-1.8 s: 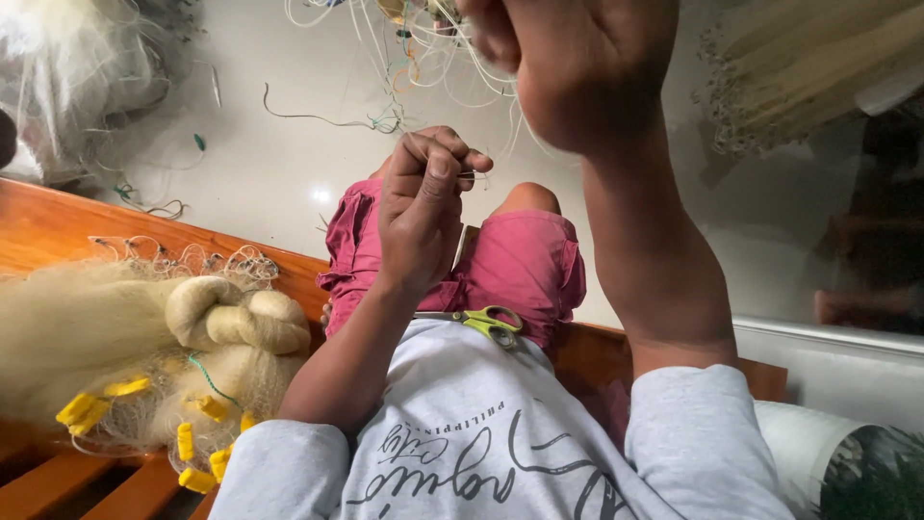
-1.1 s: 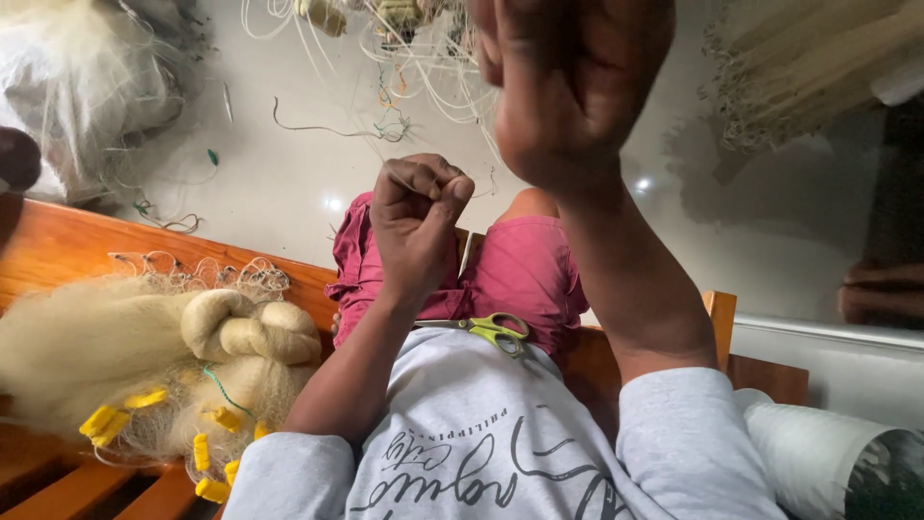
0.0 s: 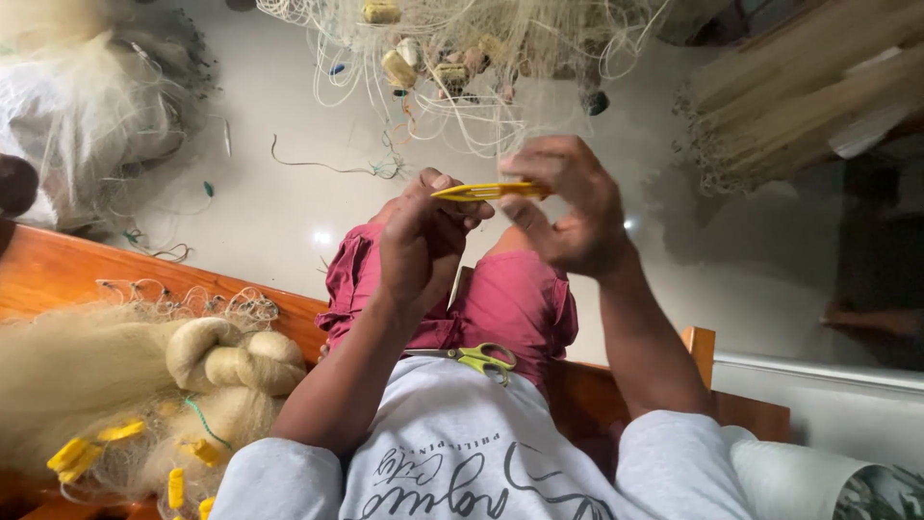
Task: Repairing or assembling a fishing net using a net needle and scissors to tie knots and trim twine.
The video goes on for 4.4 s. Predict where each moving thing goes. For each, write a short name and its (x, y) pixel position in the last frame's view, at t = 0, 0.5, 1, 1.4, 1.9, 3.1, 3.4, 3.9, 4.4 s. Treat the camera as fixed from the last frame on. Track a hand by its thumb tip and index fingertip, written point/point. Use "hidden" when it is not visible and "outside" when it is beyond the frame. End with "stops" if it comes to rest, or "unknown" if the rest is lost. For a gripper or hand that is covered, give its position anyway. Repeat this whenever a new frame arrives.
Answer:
yellow net needle: (508, 189) (623, 304) (573, 340) (563, 291) (600, 313) (511, 203) (503, 210) (680, 353) (545, 341)
fishing net with floats and sinkers: (469, 51) (487, 55) (491, 73) (485, 70) (473, 37) (480, 22) (484, 45) (481, 70) (485, 82)
left hand: (441, 185)/(443, 194) (495, 196)/(493, 209) (496, 210)/(476, 219) (494, 216)/(465, 229) (467, 214)/(460, 227) (462, 177)/(459, 209) (487, 190)/(490, 222) (479, 207)/(494, 222) (469, 199)/(479, 213)
right hand: (499, 201)/(500, 168) (620, 325)/(605, 295) (577, 353)/(548, 332) (561, 303)/(530, 304) (589, 309)/(573, 286) (517, 197)/(524, 187) (502, 209)/(507, 192) (716, 365)/(707, 331) (519, 342)/(515, 329)

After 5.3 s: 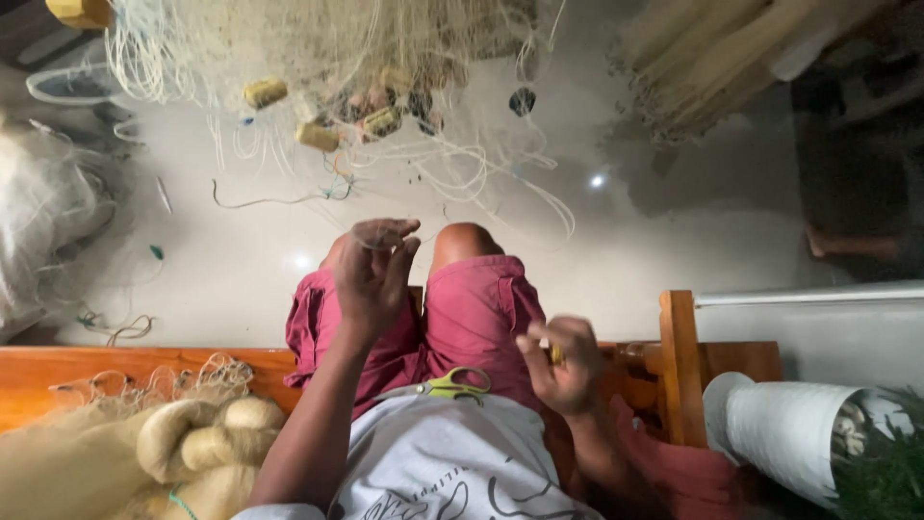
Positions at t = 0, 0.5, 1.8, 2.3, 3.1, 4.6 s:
yellow net needle: (556, 352) (484, 377) (493, 312) (524, 326) (492, 301) (458, 363)
green-handled scissors: (437, 386) (441, 384) (462, 297) (483, 315) (447, 287) (445, 411)
fishing net with floats and sinkers: (339, 65) (325, 8) (306, 62) (311, 65) (335, 74) (313, 20)
left hand: (411, 241)/(400, 250) (396, 251)/(410, 235) (357, 274)/(338, 279) (336, 242)/(308, 254) (406, 308)/(353, 269) outside
right hand: (525, 340)/(534, 331) (475, 393)/(462, 382) (464, 300)/(467, 268) (480, 318)/(492, 278) (456, 290)/(463, 253) (459, 370)/(437, 359)

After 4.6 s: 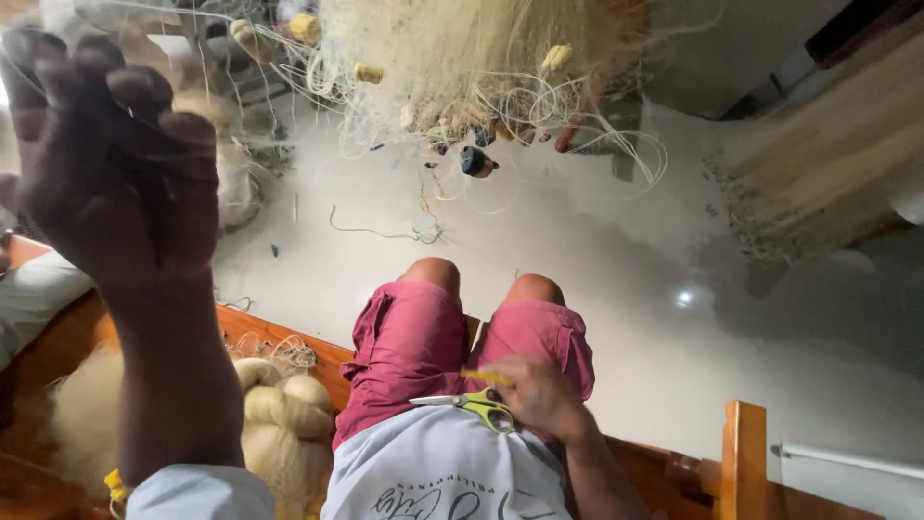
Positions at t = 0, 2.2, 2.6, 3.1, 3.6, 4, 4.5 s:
yellow net needle: (494, 378) (649, 304) (545, 297) (511, 242) (650, 174) (729, 268) (689, 259)
fishing net with floats and sinkers: (455, 69) (456, 75) (469, 75) (487, 65) (478, 67) (463, 87) (447, 92)
left hand: (83, 110)/(63, 92) (191, 130)/(187, 129) (456, 289)/(505, 253) (434, 183)/(459, 162) (326, 163)/(357, 156) (392, 220)/(426, 228) (449, 238)/(466, 214)
right hand: (492, 385)/(475, 369) (654, 275)/(628, 254) (493, 270)/(468, 246) (474, 223)/(452, 196) (674, 129)/(652, 107) (760, 232)/(730, 217) (700, 225)/(656, 211)

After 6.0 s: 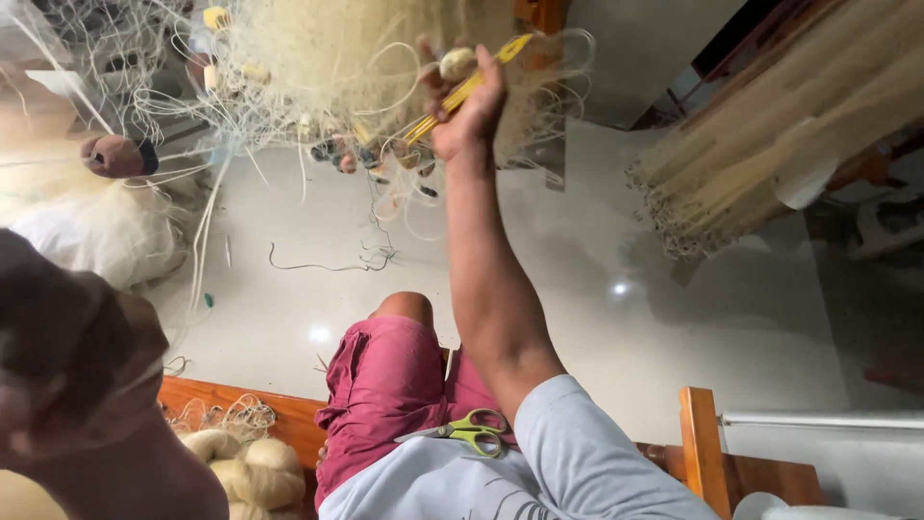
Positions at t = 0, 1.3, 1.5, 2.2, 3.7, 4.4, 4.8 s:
yellow net needle: (466, 88) hidden hidden (808, 309) (551, 288) (688, 369) (706, 367)
fishing net with floats and sinkers: (361, 79) (519, 84) (517, 94) (486, 138) (393, 169) (423, 166) (435, 174)
left hand: outside (480, 140)/(508, 137) (397, 183)/(422, 185) (359, 274)/(380, 279) (466, 330)/(479, 325) (470, 308)/(481, 305) (497, 315)/(505, 312)

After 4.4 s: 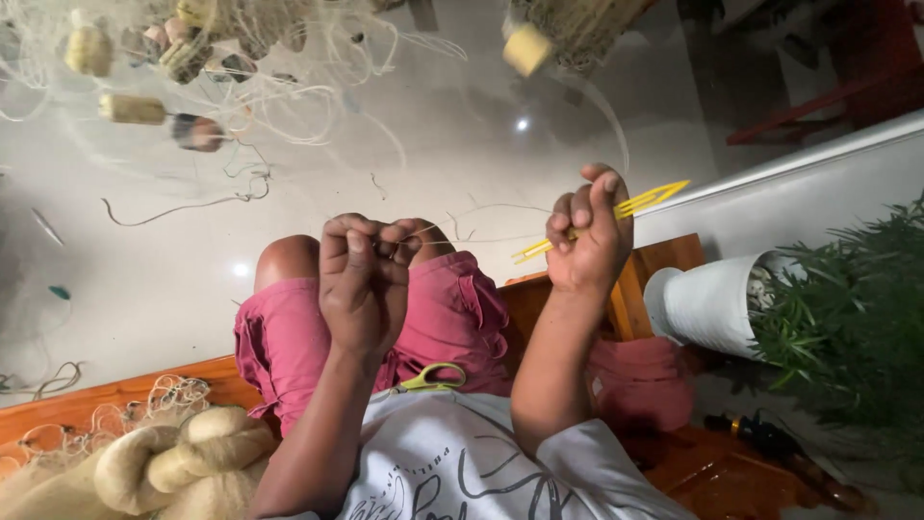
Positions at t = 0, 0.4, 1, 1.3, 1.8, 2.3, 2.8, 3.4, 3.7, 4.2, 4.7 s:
yellow net needle: (602, 221) (617, 211) (596, 217) (597, 223) (587, 213) (571, 207) (572, 208) (566, 206) (486, 244) (456, 356) (557, 273)
green-handled scissors: (422, 383) (422, 383) (422, 383) (422, 383) (422, 383) (422, 383) (422, 383) (422, 383) (422, 383) (401, 374) (487, 306)
fishing net with floats and sinkers: (195, 58) (226, 65) (222, 91) (235, 94) (243, 88) (269, 82) (227, 80) (191, 96) (189, 97) (234, 93) (254, 79)
left hand: (352, 239)/(364, 230) (388, 234)/(397, 227) (370, 252)/(383, 247) (373, 261)/(369, 255) (414, 241)/(382, 238) (407, 228)/(369, 229) (382, 198)/(392, 194) (356, 208)/(365, 203) (355, 209)/(365, 204) (312, 240)/(327, 238) (301, 260)/(327, 261)
right hand: (610, 178)/(590, 173) (634, 170)/(614, 164) (617, 180)/(598, 170) (616, 184)/(595, 177) (605, 176)/(585, 171) (586, 169)/(566, 168) (584, 171)/(558, 173) (580, 170)/(553, 174) (473, 243)/(466, 243) (441, 374)/(415, 344) (520, 270)/(527, 230)

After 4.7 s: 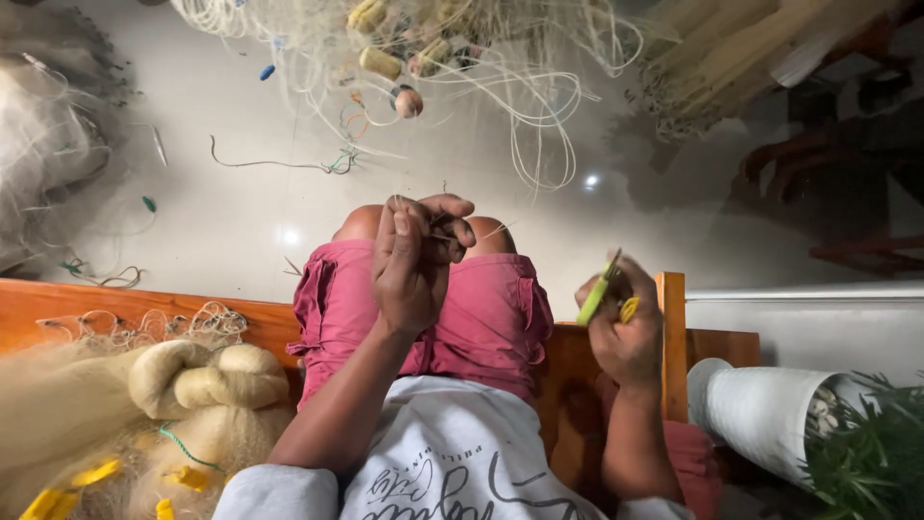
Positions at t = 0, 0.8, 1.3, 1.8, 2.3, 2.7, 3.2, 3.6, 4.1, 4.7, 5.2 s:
yellow net needle: (630, 308) (569, 253) (559, 253) (556, 254) (559, 260) (560, 258) (560, 260) (570, 255) (562, 259) (557, 262) (535, 243)
green-handled scissors: (601, 287) (539, 217) (528, 217) (525, 218) (531, 219) (533, 221) (532, 221) (543, 217) (532, 221) (526, 226) (545, 184)
fishing net with floats and sinkers: (419, 40) (381, 38) (346, 45) (331, 45) (359, 50) (396, 52) (401, 51) (382, 53) (365, 47) (357, 50) (365, 45)
left hand: (398, 216)/(420, 225) (440, 224)/(413, 233) (439, 223)/(411, 232) (441, 226)/(413, 239) (445, 230)/(418, 241) (451, 233)/(423, 245) (452, 232)/(427, 243) (458, 247)/(427, 245) (464, 254)/(432, 249) (462, 260)/(430, 254) (444, 271)/(398, 249)
right hand: (590, 295)/(611, 256) (561, 224)/(559, 194) (549, 223)/(549, 196) (544, 221)/(544, 193) (550, 222)/(546, 195) (539, 224)/(550, 196) (551, 222)/(546, 195) (557, 214)/(559, 189) (553, 215)/(546, 190) (551, 220)/(537, 196) (525, 215)/(517, 188)

